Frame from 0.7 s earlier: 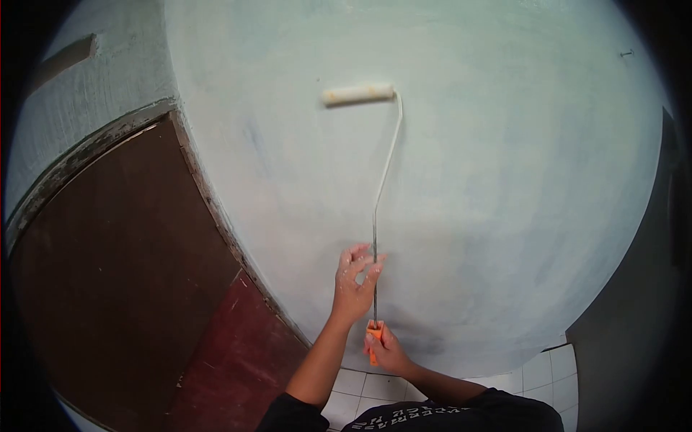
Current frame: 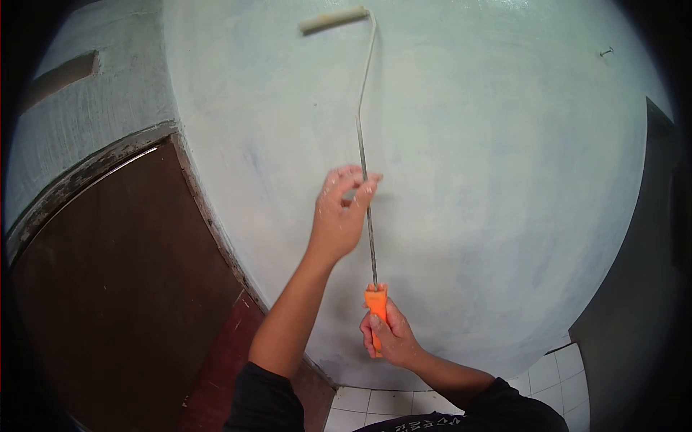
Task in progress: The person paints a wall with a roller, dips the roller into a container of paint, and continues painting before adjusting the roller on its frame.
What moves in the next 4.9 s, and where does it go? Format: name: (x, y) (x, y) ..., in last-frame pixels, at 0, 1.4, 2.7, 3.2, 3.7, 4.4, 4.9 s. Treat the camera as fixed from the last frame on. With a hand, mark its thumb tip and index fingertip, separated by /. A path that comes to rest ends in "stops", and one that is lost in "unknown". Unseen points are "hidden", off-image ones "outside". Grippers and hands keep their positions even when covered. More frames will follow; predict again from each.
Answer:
long paint roller with orange handle: (361, 146) (401, 136) (318, 137) (314, 150) (317, 185) (305, 171) (289, 170)
left hand: (372, 185)/(376, 181) (416, 175)/(416, 166) (328, 174)/(334, 169) (318, 190)/(324, 182) (319, 233)/(325, 225) (309, 213)/(316, 205) (291, 208)/(295, 197)
right hand: (371, 317)/(362, 303) (406, 316)/(401, 296) (350, 304)/(343, 290) (327, 306)/(322, 297) (335, 331)/(330, 319) (324, 316)/(318, 307) (310, 318)/(306, 306)

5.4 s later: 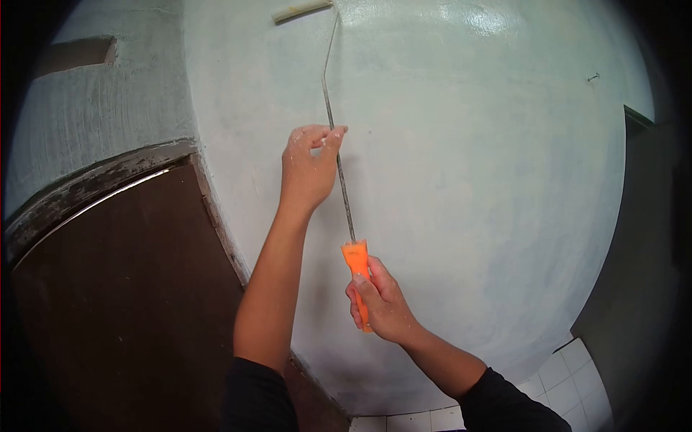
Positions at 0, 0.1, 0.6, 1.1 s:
long paint roller with orange handle: (330, 114) (330, 122) (340, 175) (334, 145)
left hand: (339, 133)/(340, 130) (338, 145)/(338, 140) (348, 212)/(351, 204) (344, 176)/(345, 170)
right hand: (356, 275)/(348, 263) (355, 289)/(347, 275) (361, 334)/(356, 320) (357, 308)/(352, 298)

